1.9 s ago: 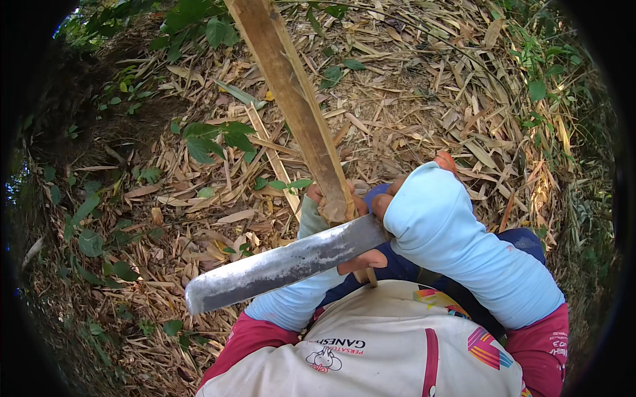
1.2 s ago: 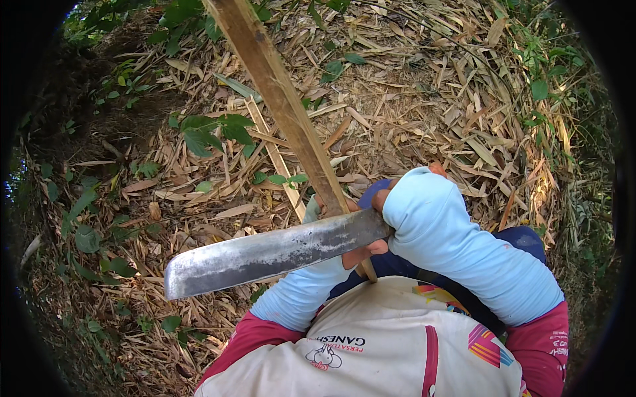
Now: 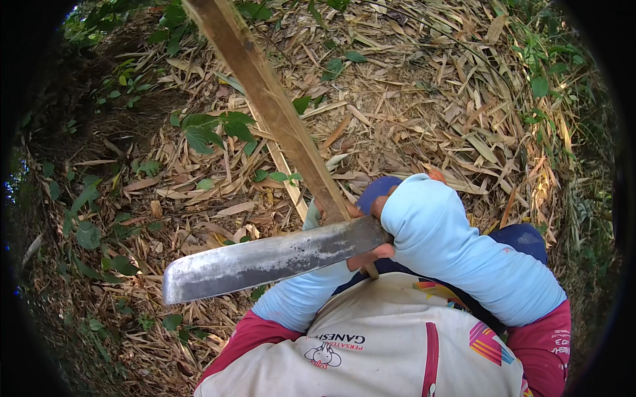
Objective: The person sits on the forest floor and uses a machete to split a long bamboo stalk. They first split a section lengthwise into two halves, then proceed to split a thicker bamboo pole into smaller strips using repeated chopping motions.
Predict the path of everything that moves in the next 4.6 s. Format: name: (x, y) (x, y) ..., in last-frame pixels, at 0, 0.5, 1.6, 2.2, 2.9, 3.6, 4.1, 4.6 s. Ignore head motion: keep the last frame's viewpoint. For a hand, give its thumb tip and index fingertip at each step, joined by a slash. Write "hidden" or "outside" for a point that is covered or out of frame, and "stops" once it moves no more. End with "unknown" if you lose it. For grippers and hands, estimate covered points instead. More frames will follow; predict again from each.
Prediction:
steel machete: (294, 254) (292, 272) (294, 271) (293, 265) (321, 283) (349, 293) (357, 293) (360, 270)
long split bamboo slat: (295, 139) (305, 143) (311, 141) (306, 144) (379, 156) (464, 160) (477, 160) (453, 148)
left hand: (388, 259)/(360, 209) (379, 271)/(343, 207) (322, 221)/(352, 206) (385, 263)/(353, 210) (392, 289)/(382, 201) (417, 287)/(422, 227) (414, 271)/(416, 234) (402, 251)/(413, 201)
right hand: (373, 254)/(384, 223) (383, 250)/(385, 231) (379, 257)/(383, 229) (388, 253)/(384, 234) (421, 258)/(409, 243) (444, 272)/(435, 258) (445, 269)/(438, 257) (456, 269)/(449, 252)

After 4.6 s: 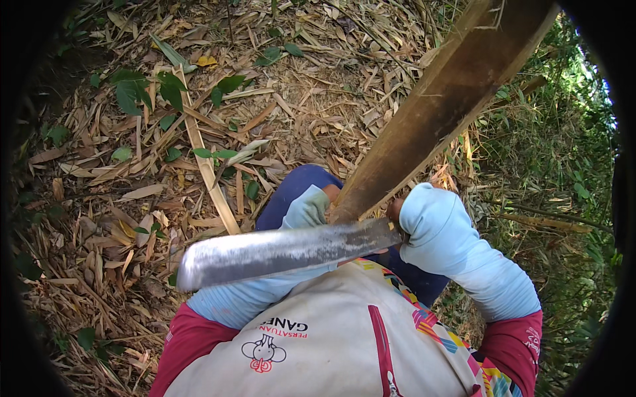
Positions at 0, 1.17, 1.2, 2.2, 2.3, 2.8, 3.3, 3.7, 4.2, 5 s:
steel machete: (308, 248) (287, 256) (288, 255) (318, 224) (319, 213) (401, 152) (317, 222) (326, 234) (333, 240) (332, 248)
long split bamboo slat: (412, 137) (397, 137) (398, 138) (392, 123) (390, 117) (352, 111) (377, 125) (404, 134) (417, 132) (423, 133)
left hand: (367, 220)/(364, 179) (345, 225)/(348, 203) (348, 227)/(350, 204) (348, 202)/(361, 194) (356, 195)/(362, 182) (354, 188)/(344, 167) (328, 189)/(348, 167) (350, 188)/(369, 178) (379, 254)/(368, 195) (388, 257)/(366, 209)
right hand: (403, 238)/(396, 223) (387, 246)/(376, 223) (384, 245)/(374, 224) (397, 208)/(390, 194) (397, 209)/(390, 192) (403, 204)/(411, 199) (408, 208)/(404, 201) (418, 215)/(414, 207) (425, 220)/(418, 208) (417, 211)/(412, 205)

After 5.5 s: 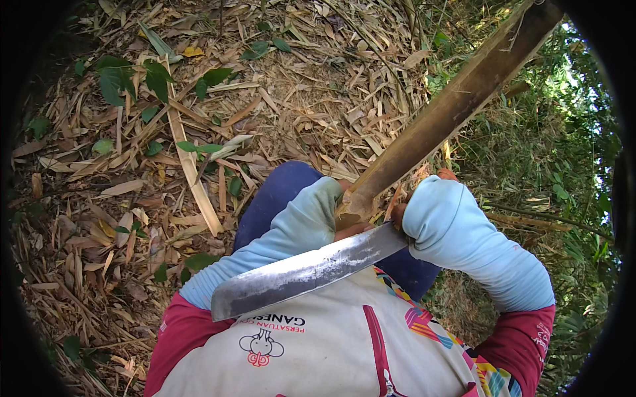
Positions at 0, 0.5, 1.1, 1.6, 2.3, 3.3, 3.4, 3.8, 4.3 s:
steel machete: (326, 264) (401, 223) (430, 217) (437, 220) (443, 222) (444, 212) (442, 210) (439, 205) (437, 207)
long split bamboo slat: (417, 139) (407, 126) (393, 121) (406, 128) (417, 125) (420, 125) (418, 124) (412, 118) (409, 123)
left hand: (373, 231)/(360, 202) (338, 181)/(359, 190) (372, 253)/(355, 192) (383, 252)/(359, 200) (387, 251)/(358, 204) (385, 239)/(358, 199) (387, 234)/(357, 198) (385, 226)/(358, 192) (379, 231)/(357, 199)
right hand: (413, 235)/(407, 222) (471, 220)/(469, 205) (491, 229)/(493, 219) (497, 238)/(499, 221) (503, 235)/(504, 222) (510, 215)/(511, 206) (509, 212)/(510, 205) (504, 204)/(504, 197) (503, 204)/(502, 199)

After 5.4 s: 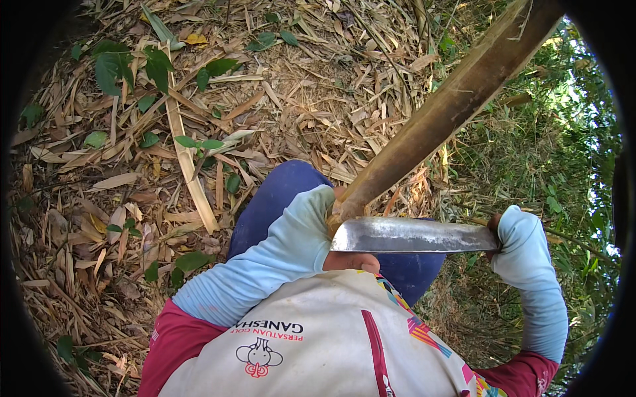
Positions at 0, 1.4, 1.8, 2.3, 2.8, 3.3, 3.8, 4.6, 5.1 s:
steel machete: (427, 236) (418, 222) (406, 213) (420, 192) (426, 218) (436, 228) (437, 236) (434, 236) (431, 237)
long split bamboo slat: (413, 141) (375, 116) (354, 109) (356, 109) (371, 111) (405, 128) (423, 143) (433, 155) (430, 154)
left hand: (377, 274)/(365, 212) (370, 242)/(346, 179) (362, 223)/(336, 167) (357, 196)/(338, 165) (365, 241)/(335, 164) (382, 264)/(354, 190) (370, 266)/(367, 189) (386, 287)/(371, 200) (379, 285)/(368, 195)
right hand: (492, 246)/(495, 235) (477, 247)/(481, 237) (464, 242)/(468, 234) (484, 225)/(484, 213) (486, 240)/(488, 229) (500, 249)/(504, 235) (497, 251)/(501, 238) stops

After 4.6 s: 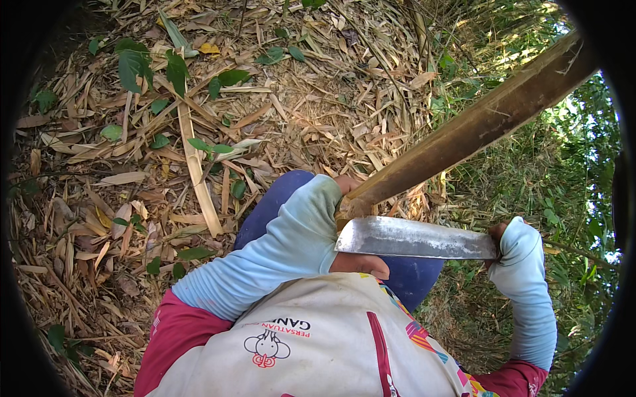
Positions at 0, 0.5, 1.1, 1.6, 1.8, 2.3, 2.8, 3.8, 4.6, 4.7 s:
steel machete: (430, 240) (428, 241) (427, 242) (422, 243) (424, 238) (421, 225) (416, 216) (409, 197) (432, 221) (435, 226)
long split bamboo slat: (427, 159) (425, 158) (421, 153) (417, 160) (415, 155) (405, 143) (397, 132) (338, 105) (401, 133) (412, 138)
left hand: (386, 280)/(372, 201) (380, 277)/(369, 197) (374, 279)/(364, 193) (372, 270)/(364, 198) (375, 260)/(366, 191) (368, 248)/(352, 194) (362, 233)/(342, 195) (357, 204)/(328, 152) (378, 253)/(350, 187) (382, 256)/(355, 191)
right hand: (490, 253)/(493, 240) (489, 255)/(491, 241) (487, 252)/(490, 244) (482, 253)/(483, 241) (484, 247)/(487, 237) (483, 229)/(484, 219) (479, 222)/(476, 211) (432, 245)/(436, 234) (504, 239)/(508, 228) (508, 241)/(512, 231)

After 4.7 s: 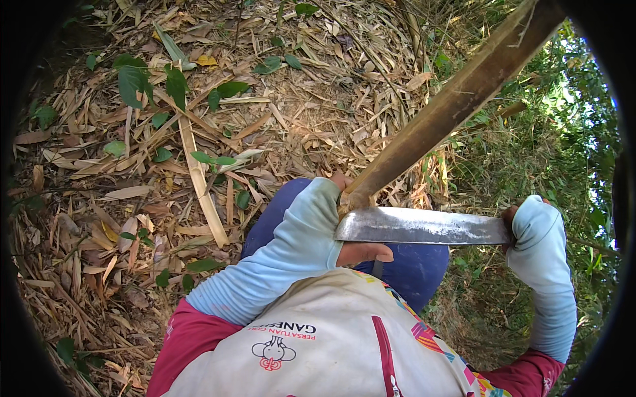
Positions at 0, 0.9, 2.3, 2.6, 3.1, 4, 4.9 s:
steel machete: (437, 227) (453, 244) (435, 209) (465, 196) (429, 212) (399, 208) (389, 203)
long split bamboo slat: (410, 143) (447, 173) (406, 129) (379, 123) (354, 120) (338, 113) (336, 111)
left hand: (387, 260)/(358, 198) (393, 264)/(375, 209) (391, 223)/(360, 182) (380, 212)/(350, 170) (357, 182)/(342, 167) (329, 184)/(326, 151) (361, 209)/(328, 147)
right hand: (510, 238)/(513, 228) (520, 255)/(523, 247) (498, 229)/(499, 223) (475, 250)/(481, 249) (451, 257)/(459, 253) (430, 256)/(437, 246) (445, 232)/(448, 222)

